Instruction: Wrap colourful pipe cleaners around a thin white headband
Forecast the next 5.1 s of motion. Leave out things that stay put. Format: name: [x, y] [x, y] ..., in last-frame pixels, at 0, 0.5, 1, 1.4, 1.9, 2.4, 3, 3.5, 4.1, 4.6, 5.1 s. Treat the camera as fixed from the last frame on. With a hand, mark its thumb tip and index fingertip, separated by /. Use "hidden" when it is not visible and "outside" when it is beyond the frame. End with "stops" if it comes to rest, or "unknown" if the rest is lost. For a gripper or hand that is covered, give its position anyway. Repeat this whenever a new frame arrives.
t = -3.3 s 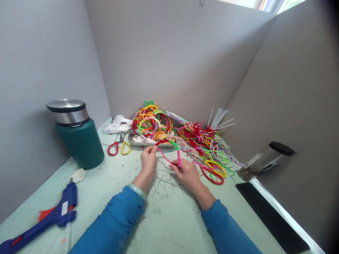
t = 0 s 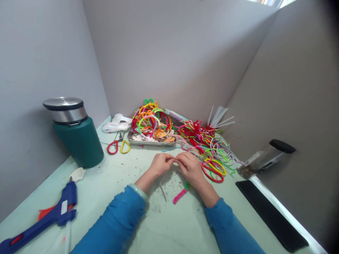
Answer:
headband partly wrapped in red, green and pink: [186, 186] [188, 186] [189, 183] [189, 178] [187, 171] [188, 181] [189, 182] [190, 182] [189, 185] stops
long pink pipe cleaner: [176, 160] [177, 160] [181, 159] [183, 160] [184, 158] [183, 158] [183, 158] [183, 159] stops
right hand: [178, 161]/[175, 161] [181, 158]/[178, 159] [180, 161]/[177, 162] [182, 163]/[181, 165] [182, 162]/[180, 161] [181, 160]/[184, 163] [180, 161]/[182, 164] [181, 160]/[182, 163] [182, 161]/[175, 159] [182, 162]/[177, 161] [182, 165]/[178, 164]

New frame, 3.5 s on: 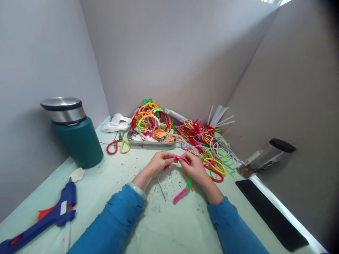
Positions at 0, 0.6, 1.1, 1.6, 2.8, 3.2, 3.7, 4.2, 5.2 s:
headband partly wrapped in red, green and pink: [190, 181] [189, 184] [190, 185] [190, 186] [192, 184] [192, 184] [191, 183] [189, 184] [189, 173]
right hand: [181, 160]/[181, 163] [181, 161]/[175, 158] [181, 161]/[176, 160] [182, 164]/[178, 163] [183, 161]/[178, 160] [183, 162]/[178, 162] [181, 159]/[180, 160] [181, 160]/[182, 163] [181, 157]/[179, 159]

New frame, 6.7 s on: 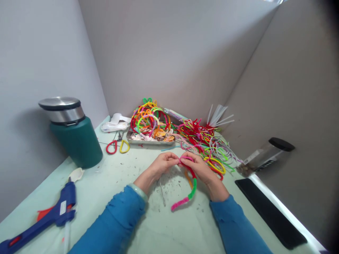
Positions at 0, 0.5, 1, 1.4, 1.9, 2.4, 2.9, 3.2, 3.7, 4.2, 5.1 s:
right hand: [181, 159]/[182, 163] [180, 163]/[183, 165] [180, 159]/[182, 164] [181, 160]/[182, 166] [181, 162]/[181, 165] [180, 160]/[183, 166] [181, 163]/[185, 166] [181, 163]/[184, 165] [181, 160]/[182, 163] [186, 153]/[185, 157] [185, 154]/[186, 159]

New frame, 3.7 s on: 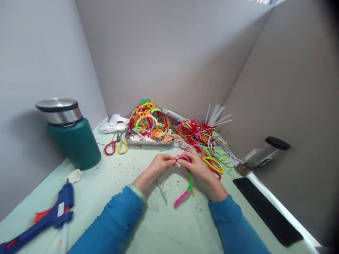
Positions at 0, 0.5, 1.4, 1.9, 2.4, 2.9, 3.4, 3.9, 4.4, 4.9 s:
headband partly wrapped in red, green and pink: [188, 170] [185, 165] [188, 170] [187, 166] [187, 164] [181, 153] [177, 150] [173, 146] [178, 155] [182, 159]
long pink pipe cleaner: [183, 157] [183, 155] [184, 154] [184, 154] [185, 155] [178, 156] [176, 160] [191, 156] [181, 169] [179, 170]
left hand: [178, 161]/[178, 162] [181, 162]/[180, 162] [183, 164]/[181, 164] [182, 160]/[180, 160] [181, 160]/[179, 158] [174, 152]/[173, 152] [171, 150]/[171, 155] [167, 148]/[165, 154] [173, 155]/[170, 160] [176, 157]/[173, 160]
right hand: [179, 160]/[180, 162] [184, 153]/[183, 157] [183, 154]/[184, 158] [184, 153]/[184, 158] [181, 156]/[181, 162] [182, 156]/[179, 155] [183, 157]/[185, 163] [205, 146]/[199, 152] [184, 165]/[182, 164] [177, 161]/[177, 156]

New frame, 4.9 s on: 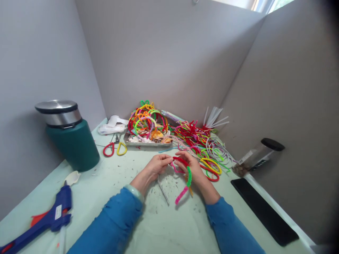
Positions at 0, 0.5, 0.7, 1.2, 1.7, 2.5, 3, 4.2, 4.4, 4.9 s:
headband partly wrapped in red, green and pink: [180, 160] [181, 161] [182, 163] [182, 163] [177, 160] [172, 157] [174, 157] [180, 164] [177, 160] [178, 160]
long pink pipe cleaner: [177, 171] [177, 169] [175, 169] [175, 170] [178, 172] [201, 181] [207, 181] [175, 158] [190, 179] [186, 189]
left hand: [175, 158]/[172, 162] [177, 163]/[176, 163] [177, 165]/[175, 164] [176, 159]/[173, 164] [173, 157]/[171, 162] [171, 155]/[170, 159] [173, 158]/[172, 155] [173, 160]/[174, 161] [169, 158]/[169, 158] [171, 158]/[171, 158]
right hand: [175, 162]/[175, 157] [176, 162]/[174, 161] [177, 163]/[174, 163] [177, 163]/[174, 160] [184, 157]/[180, 158] [172, 163]/[173, 165] [176, 161]/[176, 165] [177, 155]/[176, 160] [179, 154]/[178, 157] [175, 153]/[176, 162]

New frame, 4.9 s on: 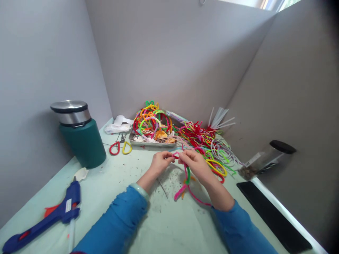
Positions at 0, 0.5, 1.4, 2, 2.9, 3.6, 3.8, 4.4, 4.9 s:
headband partly wrapped in red, green and pink: [182, 161] [181, 162] [172, 145] [179, 156] [183, 157] [182, 163] [182, 164] [186, 168] [178, 164]
long pink pipe cleaner: [190, 189] [198, 153] [186, 148] [197, 150] [190, 143] [190, 152] [189, 155] [193, 157] [188, 151]
short orange pipe cleaner: [185, 189] [185, 189] [167, 176] hidden hidden hidden hidden hidden hidden
left hand: [175, 158]/[175, 159] [175, 160]/[176, 161] [167, 149]/[166, 151] [174, 156]/[174, 157] [175, 153]/[177, 159] [175, 158]/[173, 160] [174, 157]/[172, 160] [173, 158]/[173, 160] [171, 155]/[168, 155]
right hand: [179, 154]/[180, 162] [196, 146]/[190, 141] [177, 180]/[179, 182] [183, 146]/[180, 146] [174, 149]/[175, 153] [176, 156]/[175, 158] [177, 158]/[175, 160] [177, 161]/[176, 160] [173, 159]/[176, 162]

